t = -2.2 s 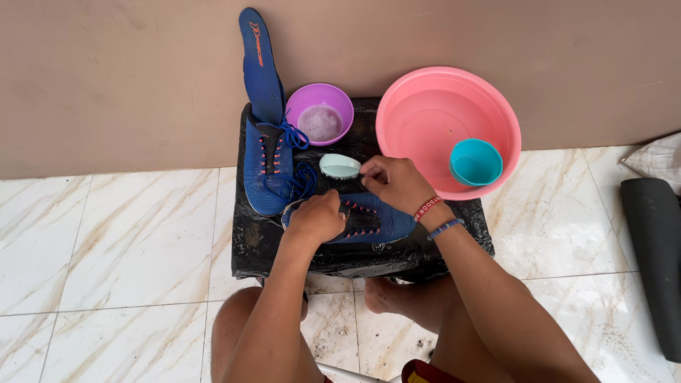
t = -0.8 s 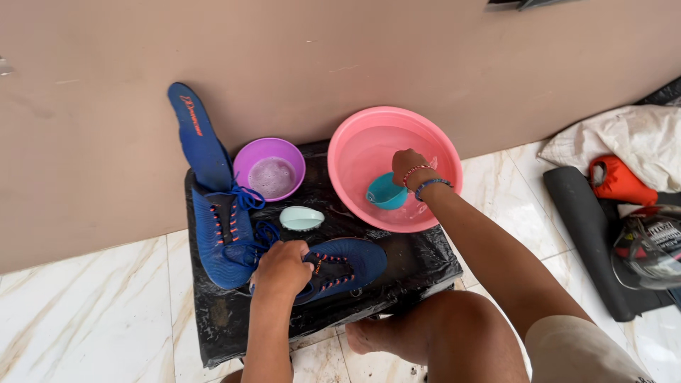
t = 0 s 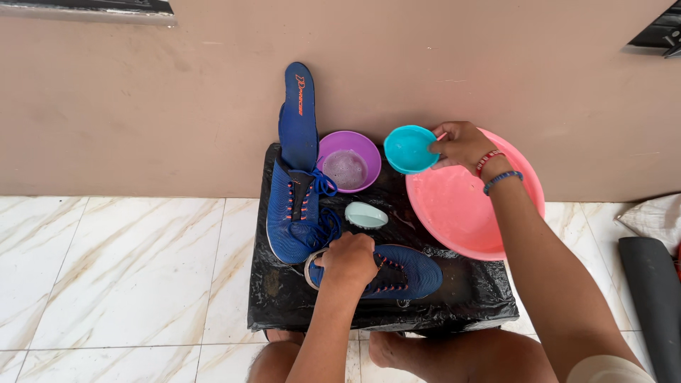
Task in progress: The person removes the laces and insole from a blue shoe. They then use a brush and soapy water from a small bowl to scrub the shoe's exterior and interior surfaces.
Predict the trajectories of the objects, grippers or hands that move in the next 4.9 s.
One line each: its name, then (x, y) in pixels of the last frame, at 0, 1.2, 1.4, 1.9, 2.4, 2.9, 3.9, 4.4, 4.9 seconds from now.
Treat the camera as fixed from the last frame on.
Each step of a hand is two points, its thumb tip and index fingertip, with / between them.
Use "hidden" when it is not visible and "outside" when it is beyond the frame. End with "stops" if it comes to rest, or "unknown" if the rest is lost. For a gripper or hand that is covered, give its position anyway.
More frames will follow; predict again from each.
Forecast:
pale green scrub brush: (366, 215) (366, 215) (366, 215) (366, 215) (366, 215) (366, 215) (349, 155) (340, 160) (340, 161)
small teal plastic cup: (411, 149) (379, 134) (382, 133) (384, 135) (401, 131) (458, 189) (470, 224) stops
left hand: (365, 260)/(368, 257) (358, 260)/(367, 257) (360, 259)/(367, 256) (360, 259)/(368, 258) (361, 258)/(366, 256) (361, 253)/(361, 245) (372, 262)/(361, 259) (357, 262)/(359, 255) (360, 266)/(365, 260)
right hand: (430, 150)/(428, 140) (397, 140)/(399, 130) (402, 140)/(404, 129) (401, 142)/(405, 132) (419, 138)/(424, 131) (482, 194)/(483, 187) (348, 157)/(350, 150) (337, 164)/(340, 157) (334, 165)/(339, 160)

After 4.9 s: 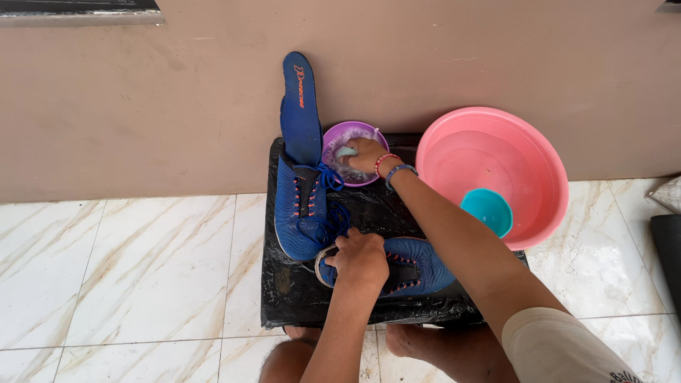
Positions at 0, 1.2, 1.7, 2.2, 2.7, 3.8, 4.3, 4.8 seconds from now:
pale green scrub brush: (347, 152) (406, 266) (403, 253) (396, 281) (400, 256) (393, 286) (397, 264) (395, 285)
left hand: (370, 262)/(375, 255) (389, 271)/(370, 265) (377, 282)/(364, 270) (363, 272)/(367, 277) (360, 273)/(361, 268) (356, 256)/(355, 251) (358, 262)/(360, 261) (359, 265)/(361, 263)
right hand: (340, 157)/(345, 151) (398, 268)/(405, 265) (393, 256)/(398, 251) (389, 289)/(389, 280) (396, 267)/(401, 258) (386, 300)/(393, 292) (389, 277)/(399, 266) (391, 298)/(399, 290)

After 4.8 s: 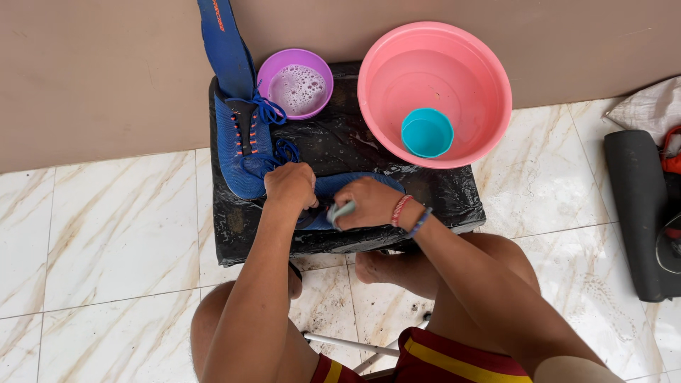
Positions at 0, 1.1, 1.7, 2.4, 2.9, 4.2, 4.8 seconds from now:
blue sneaker: (330, 200) (334, 200) (346, 203) (336, 203) stops
pale green scrub brush: (340, 212) (349, 209) (365, 188) (345, 187) (327, 211) (344, 192) (322, 193)
left hand: (310, 199)/(311, 196) (306, 192)/(307, 192) (341, 217)/(332, 196) (356, 256)/(340, 224) (365, 255)/(344, 221) (359, 255)/(345, 220) (358, 251)/(346, 220)
right hand: (336, 224)/(346, 216) (344, 216)/(352, 211) (362, 185)/(369, 182) (344, 197)/(345, 188) (321, 222)/(329, 219) (337, 204)/(347, 194) (315, 195)/(327, 197)

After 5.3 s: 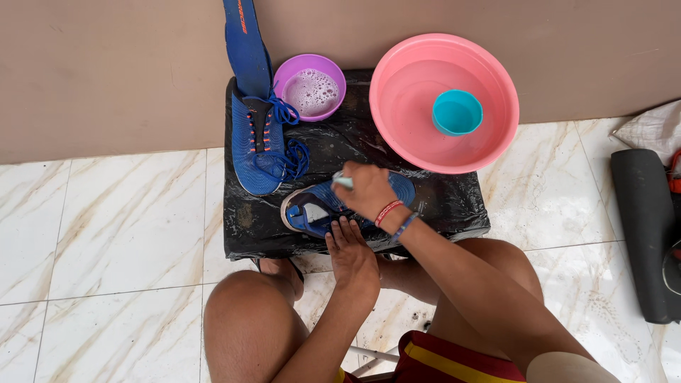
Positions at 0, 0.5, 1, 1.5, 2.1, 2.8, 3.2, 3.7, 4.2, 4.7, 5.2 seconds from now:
pale green scrub brush: (342, 181) (344, 199) (333, 124) (300, 91) (325, 163) (328, 189) (313, 197) (355, 178) (340, 201) (355, 179) (388, 191)
left hand: (369, 254)/(352, 222) (385, 269)/(353, 218) (395, 254)/(354, 215) (404, 258)/(355, 215) (402, 262)/(355, 215) (377, 248)/(356, 210) (379, 245)/(358, 213) (376, 249)/(354, 212) (379, 261)/(354, 210) (380, 255)/(352, 212) (351, 218)/(344, 197)
right hand: (334, 187)/(349, 186) (340, 208)/(350, 202) (319, 116)/(336, 119) (294, 100)/(303, 89) (317, 171)/(328, 166) (319, 197)/(328, 193) (304, 202)/(316, 200) (348, 185)/(360, 178) (335, 209)/(341, 203) (350, 182)/(363, 177) (385, 189)/(401, 175)

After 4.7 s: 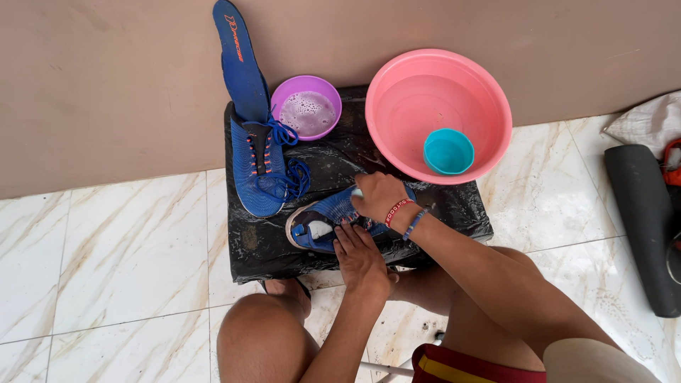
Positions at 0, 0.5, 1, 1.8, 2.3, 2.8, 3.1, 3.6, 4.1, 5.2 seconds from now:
pale green scrub brush: (356, 194) (390, 203) (391, 204) (367, 212) (346, 249) (358, 223) (351, 233) (351, 239) (344, 254) (336, 258)
left hand: (386, 267)/(355, 227) (354, 233)/(346, 213) (350, 227)/(344, 217) (334, 217)/(335, 218) (332, 216)/(333, 216) (334, 213)/(332, 213) (331, 211)/(330, 211) (332, 213)/(330, 213) (330, 213)/(328, 210) (329, 208)/(326, 209)
right hand: (352, 198)/(364, 191) (387, 202)/(401, 187) (386, 206)/(399, 200) (360, 225)/(362, 218) (344, 258)/(346, 252) (355, 233)/(357, 225) (345, 243)/(348, 235) (344, 250)/(344, 244) (334, 269)/(336, 260) (336, 275)/(331, 269)

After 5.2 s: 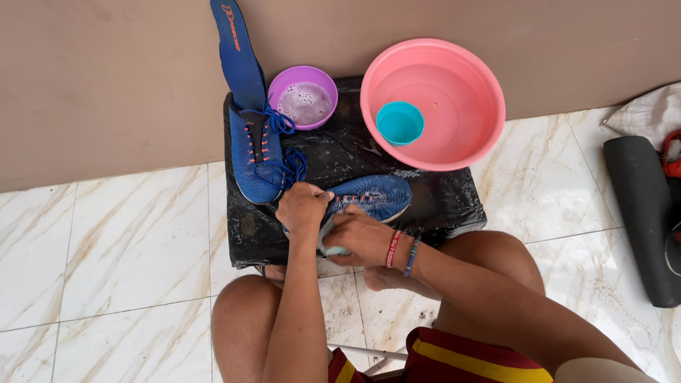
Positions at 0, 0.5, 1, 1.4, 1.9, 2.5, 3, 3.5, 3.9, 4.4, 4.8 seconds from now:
pale green scrub brush: (331, 242) (352, 201) (362, 219) (370, 215) (386, 207) (376, 203) (391, 174) (363, 202) (364, 201) (359, 184) (343, 204)
left hand: (325, 194)/(321, 195) (324, 194)/(323, 197) (324, 197)/(324, 197) (325, 198)/(325, 198) (327, 199)/(329, 198) (360, 235)/(358, 220) (364, 235)/(361, 227) (366, 244)/(363, 229) (366, 254)/(360, 228) (370, 251)/(359, 225) (371, 249)/(357, 224)
right hand: (330, 258)/(326, 252) (346, 211)/(347, 202) (357, 230)/(354, 218) (361, 227)/(365, 219) (375, 210)/(384, 209) (368, 207)/(379, 205) (385, 180)/(400, 176) (358, 209)/(366, 205) (355, 202)/(365, 199) (352, 194)/(362, 190) (336, 212)/(345, 209)

